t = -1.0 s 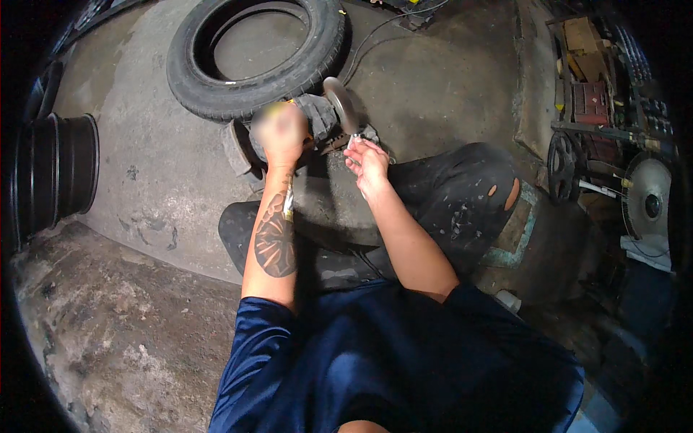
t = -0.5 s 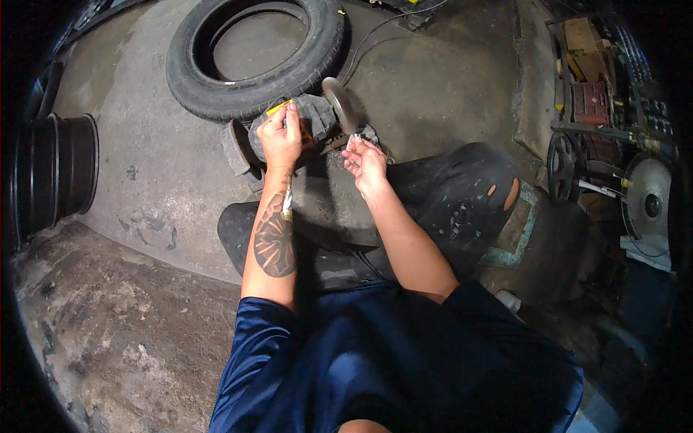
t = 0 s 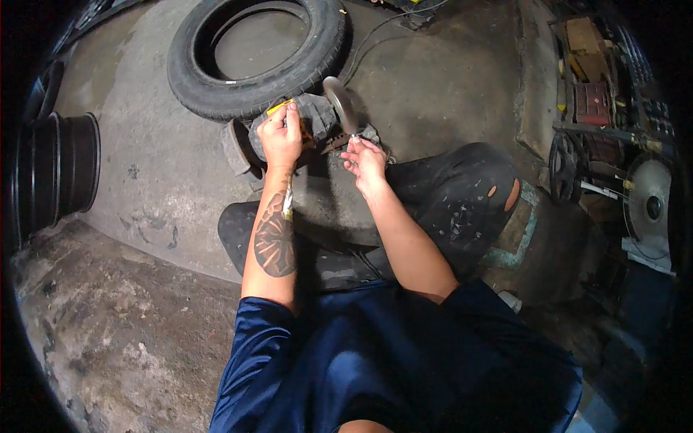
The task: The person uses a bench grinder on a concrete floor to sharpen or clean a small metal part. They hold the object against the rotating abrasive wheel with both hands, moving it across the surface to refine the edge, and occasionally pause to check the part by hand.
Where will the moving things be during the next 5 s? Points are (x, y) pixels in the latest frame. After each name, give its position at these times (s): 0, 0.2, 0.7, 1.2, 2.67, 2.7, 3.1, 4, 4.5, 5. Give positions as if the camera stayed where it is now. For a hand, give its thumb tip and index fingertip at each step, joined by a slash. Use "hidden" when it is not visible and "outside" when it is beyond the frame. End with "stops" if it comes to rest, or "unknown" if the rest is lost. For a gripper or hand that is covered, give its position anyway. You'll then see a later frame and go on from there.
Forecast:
small shiny metal part: (354, 140) (356, 139) (337, 154) (355, 141) (335, 162) (332, 169) hidden hidden hidden hidden
small shiny metal part: hidden hidden hidden hidden hidden hidden hidden (312, 180) (353, 141) (355, 142)
left hand: (294, 102)/(292, 114) (293, 101)/(292, 113) (292, 100)/(292, 107) (293, 100)/(293, 110) (293, 101)/(294, 105) (294, 102)/(294, 106) (282, 182)/(296, 199) (291, 169)/(305, 194) (284, 107)/(284, 119) (282, 106)/(282, 120)
right hand: (354, 136)/(351, 139) (355, 136)/(353, 137) (341, 155)/(333, 150) (354, 143)/(353, 144) (339, 159)/(338, 158) (331, 168)/(332, 168) (331, 197)/(332, 194) (316, 176)/(315, 171) (352, 147)/(354, 143) (355, 144)/(354, 145)

